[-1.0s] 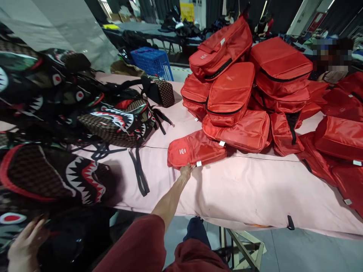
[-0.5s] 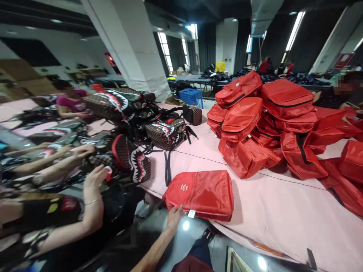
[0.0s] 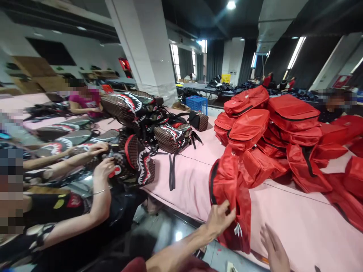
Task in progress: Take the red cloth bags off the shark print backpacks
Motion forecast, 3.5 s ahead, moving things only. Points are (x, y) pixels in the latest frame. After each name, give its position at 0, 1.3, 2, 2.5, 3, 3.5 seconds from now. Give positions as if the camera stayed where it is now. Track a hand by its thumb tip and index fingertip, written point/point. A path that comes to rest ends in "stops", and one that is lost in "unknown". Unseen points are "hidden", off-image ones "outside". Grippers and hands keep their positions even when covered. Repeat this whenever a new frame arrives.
shark print backpack with red cloth cover: (230, 198) (239, 215) outside outside outside outside
left hand: (232, 211)/(230, 215) (214, 222)/(220, 218) unknown
right hand: (257, 219)/(258, 208) (251, 207)/(268, 200) unknown

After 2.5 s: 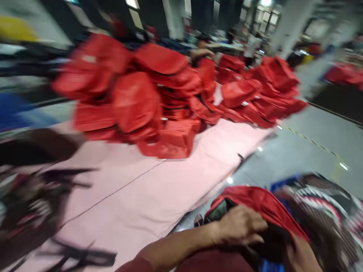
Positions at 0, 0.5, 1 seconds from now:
shark print backpack with red cloth cover: (255, 221) (281, 206) (279, 191)
left hand: (255, 241)/(256, 218) (281, 198)/(289, 191) (289, 169)/(280, 174)
right hand: (284, 225)/(281, 221) (314, 219)/(306, 219) (295, 169)/(297, 182)

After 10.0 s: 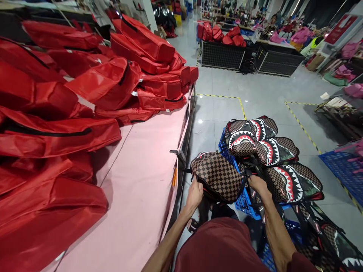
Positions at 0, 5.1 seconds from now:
shark print backpack with red cloth cover: (218, 178) (225, 147)
shark print backpack with red cloth cover: (50, 221) (132, 226)
left hand: (201, 181)/(200, 171) (162, 222)/(147, 216)
right hand: (243, 177)/(245, 176) (131, 181)/(144, 188)

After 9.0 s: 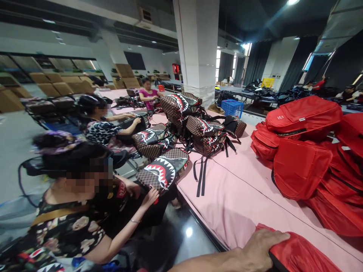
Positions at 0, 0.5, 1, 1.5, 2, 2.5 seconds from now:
shark print backpack with red cloth cover: (301, 255) (291, 261) outside hidden hidden hidden
left hand: (283, 266)/(290, 237) outside outside unknown

